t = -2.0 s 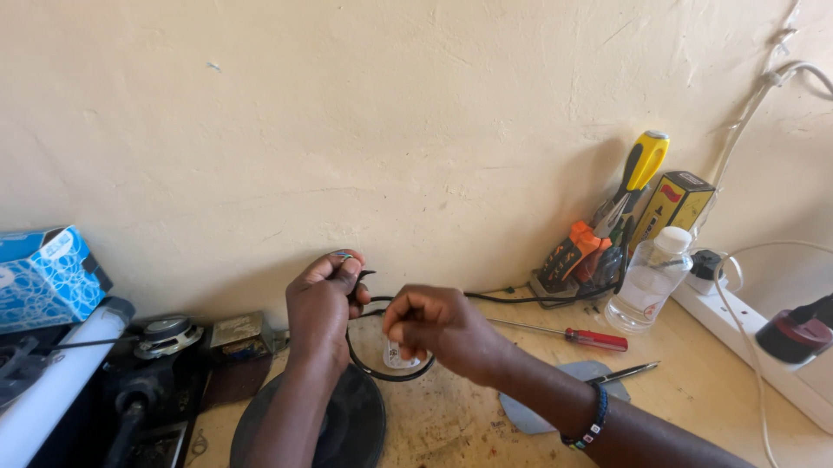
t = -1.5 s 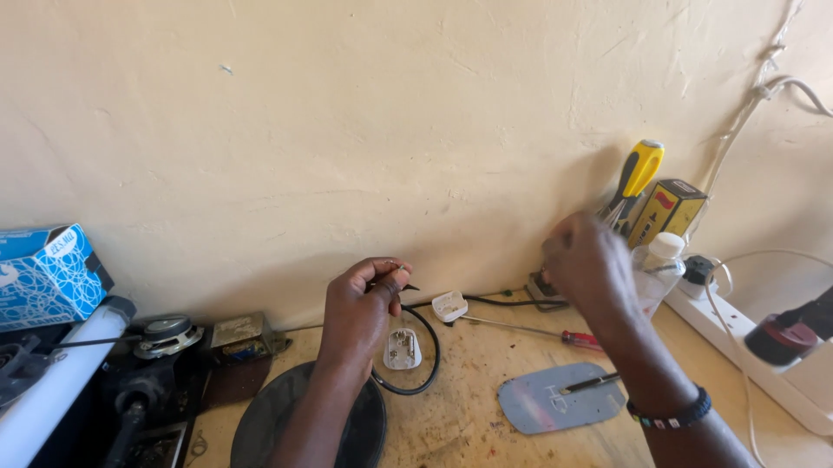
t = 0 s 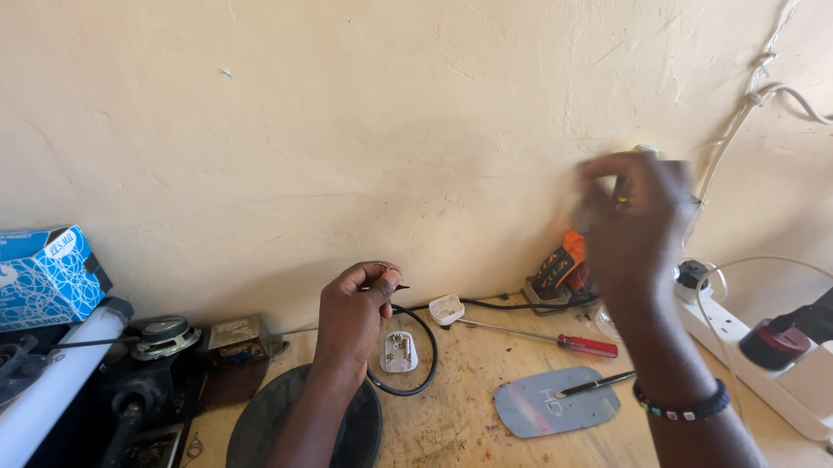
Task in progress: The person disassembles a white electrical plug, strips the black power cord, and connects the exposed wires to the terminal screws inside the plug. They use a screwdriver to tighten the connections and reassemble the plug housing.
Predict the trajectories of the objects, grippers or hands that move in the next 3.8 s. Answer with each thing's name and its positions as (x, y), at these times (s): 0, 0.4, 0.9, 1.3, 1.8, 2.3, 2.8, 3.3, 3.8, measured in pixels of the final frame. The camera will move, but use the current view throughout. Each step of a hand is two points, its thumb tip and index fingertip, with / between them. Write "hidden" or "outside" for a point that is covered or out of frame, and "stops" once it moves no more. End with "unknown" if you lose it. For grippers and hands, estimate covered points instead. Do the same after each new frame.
black power cord: (409, 393) (408, 390) (411, 387) (408, 383) (411, 383) (412, 385) (414, 385) (420, 385) (437, 366)
black wire cutters: hidden (430, 292) (425, 307) (402, 289) (412, 286) (407, 289) (401, 295) (403, 296) (418, 286)
left hand: (394, 275)/(401, 275) (403, 268)/(407, 273) (406, 265)/(404, 264) (385, 266)/(383, 293) (367, 257)/(391, 249) (371, 256)/(391, 247) (373, 256)/(393, 241) (377, 258)/(399, 246) (403, 271)/(399, 261)
right hand: (589, 178)/(587, 176) (424, 271)/(432, 253) (416, 285)/(422, 274) (406, 315)/(407, 287) (418, 303)/(424, 307) (428, 307)/(418, 298) (422, 316)/(404, 288) (413, 314)/(400, 289) (416, 293)/(428, 307)

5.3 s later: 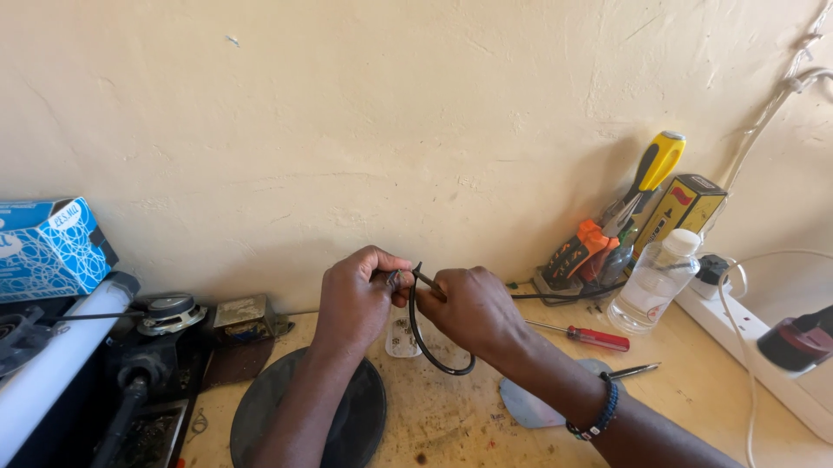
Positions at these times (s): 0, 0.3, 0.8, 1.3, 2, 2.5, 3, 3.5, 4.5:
black power cord: (444, 368) (447, 369) (444, 359) (446, 356) (431, 357) (430, 360) (430, 377) (428, 379) (428, 372)
black wire cutters: (431, 283) (433, 284) (456, 257) (586, 213) hidden hidden hidden hidden hidden
left hand: (409, 274)/(410, 269) (406, 274)/(409, 266) (393, 266)/(393, 256) (399, 257)/(410, 274) (392, 259)/(403, 254) (395, 260)/(400, 248) (403, 276)/(392, 247) (400, 276)/(409, 277) (395, 268)/(400, 266)
right hand: (426, 291)/(445, 308) (421, 292)/(441, 286) (440, 281)/(440, 276) (595, 192)/(600, 182) (651, 195)/(652, 216) (611, 194)/(621, 210) (407, 269)/(399, 259) (420, 262)/(409, 270) (416, 265)/(411, 266)

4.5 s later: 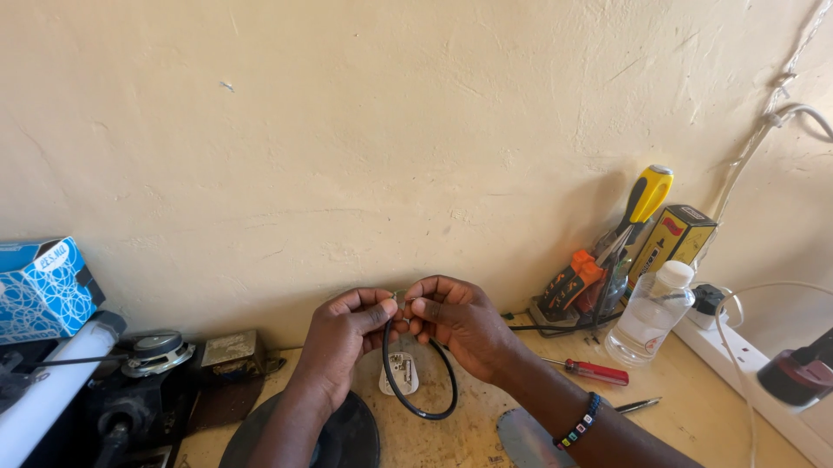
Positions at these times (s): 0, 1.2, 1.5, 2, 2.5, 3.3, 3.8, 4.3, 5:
black power cord: (427, 415) (404, 429) (401, 429) (396, 427) (399, 425) (401, 427) (415, 425) (414, 423) (412, 430)
white plug base with terminals: (400, 373) (400, 373) (400, 373) (400, 346) (402, 327) (401, 326) (403, 323) (402, 326) (402, 330)
left hand: (392, 304)/(397, 301) (403, 301)/(407, 315) (398, 309)/(399, 311) (385, 301)/(379, 320) (369, 315)/(387, 307) (379, 317)/(383, 309) (391, 319)/(393, 316) (386, 317)/(391, 313) (390, 323)/(392, 322)
right hand: (414, 301)/(409, 302) (414, 297)/(410, 311) (406, 317)/(400, 317) (404, 338)/(406, 335) (416, 321)/(416, 314) stops

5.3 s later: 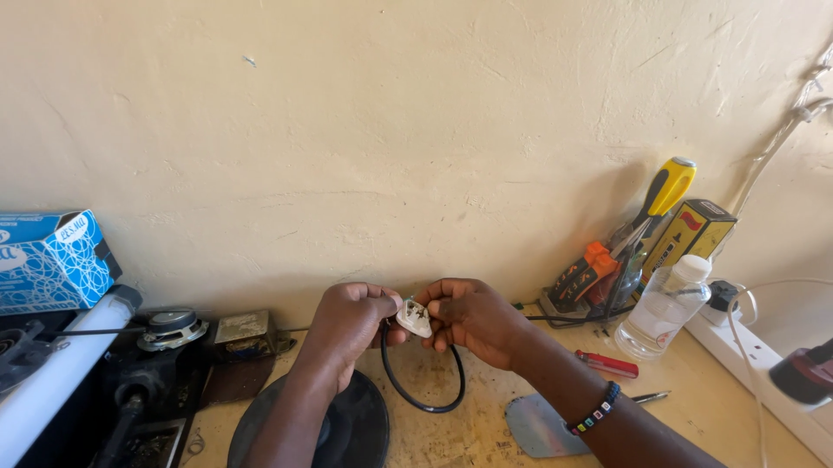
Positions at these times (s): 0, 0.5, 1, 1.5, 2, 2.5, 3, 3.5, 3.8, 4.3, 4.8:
black power cord: (429, 408) (430, 410) (416, 419) (415, 420) (413, 420) (414, 410) (411, 415) stops
white plug base with terminals: (414, 319) (414, 319) (396, 333) (388, 331) (390, 328) (379, 329) stops
red-handled screwdriver: (579, 355) (579, 355) (579, 355) (559, 363) (546, 295) (483, 297) (485, 253) (462, 263) (454, 267) stops
left hand: (399, 299)/(405, 305) (403, 295)/(409, 307) (389, 322)/(390, 313) (390, 319)/(387, 307) (389, 315)/(398, 303) (372, 318)/(383, 305) stops
right hand: (428, 305)/(417, 308) (426, 304)/(418, 303) (535, 335)/(537, 328) (539, 366)/(543, 351) (552, 292)/(541, 297) (488, 314)/(479, 284) (483, 238)/(506, 203) (468, 250)/(486, 227) (463, 253)/(479, 230) (475, 250)/(474, 225) (458, 260)/(477, 229)

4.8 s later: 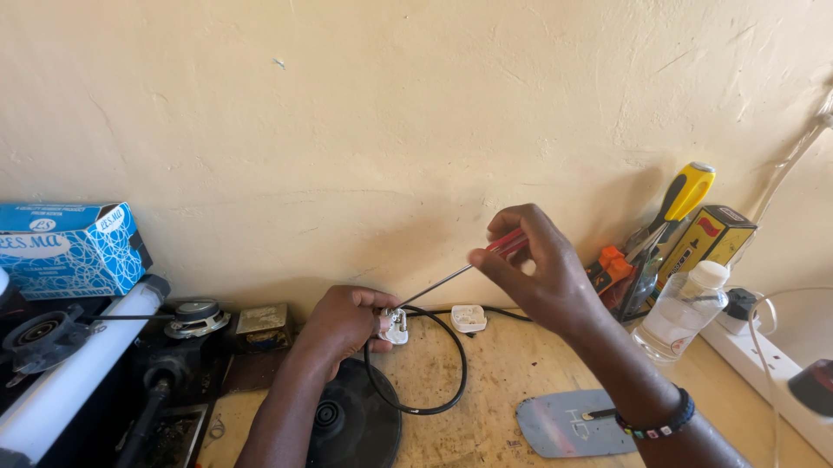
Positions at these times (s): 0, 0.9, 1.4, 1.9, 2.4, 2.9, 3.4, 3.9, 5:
black power cord: (422, 411) (431, 380) (423, 400) (429, 416) (429, 413) (420, 408) (438, 396) (435, 410) (442, 410)
white plug base with terminals: (393, 325) (400, 317) (394, 314) (413, 321) (423, 317) (422, 313) (425, 309) stops
red-handled screwdriver: (476, 263) (507, 249) (522, 294) (570, 355) stops
left hand: (387, 319)/(393, 304) (382, 314)/(393, 298) (380, 312)/(390, 293) (402, 317)/(417, 296) (410, 308)/(406, 303) (393, 305)/(401, 289) (403, 296)/(403, 285) (413, 300)/(411, 297) (414, 301)/(410, 296)
right hand: (473, 259)/(492, 229) (521, 234)/(526, 229) (533, 300)/(531, 289) (462, 318)/(455, 293) (427, 335)/(425, 301) (420, 331)/(428, 297) (423, 327)/(431, 292) stops

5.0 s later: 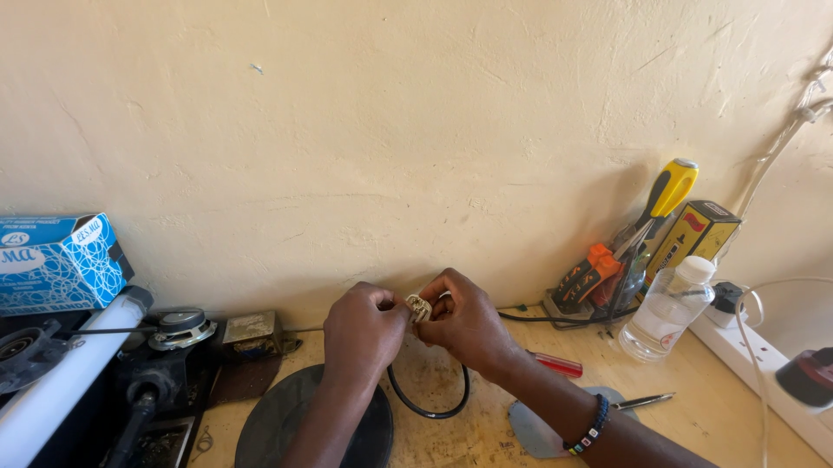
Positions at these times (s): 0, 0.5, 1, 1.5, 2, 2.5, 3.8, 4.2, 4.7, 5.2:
white plug base with terminals: (418, 309) (417, 313) (417, 311) (417, 314) (403, 327) (405, 316) (408, 342) (403, 345) (409, 337) (409, 337)
left hand: (403, 305)/(400, 300) (407, 309)/(400, 310) (411, 304)/(407, 306) (408, 303)/(400, 298) (398, 309)/(404, 314) (393, 303)/(406, 302) (405, 324)/(405, 319) (410, 299)/(403, 325) (398, 326)/(387, 328) (394, 326)/(392, 324)
right hand: (408, 327)/(422, 299) (409, 328)/(418, 300) (412, 325)/(420, 300) (418, 328)/(425, 301) (461, 340)/(463, 326) (515, 373)/(513, 351) (419, 322)/(409, 319) (417, 325)/(407, 322) (421, 321)/(413, 313) (422, 321)/(413, 315)

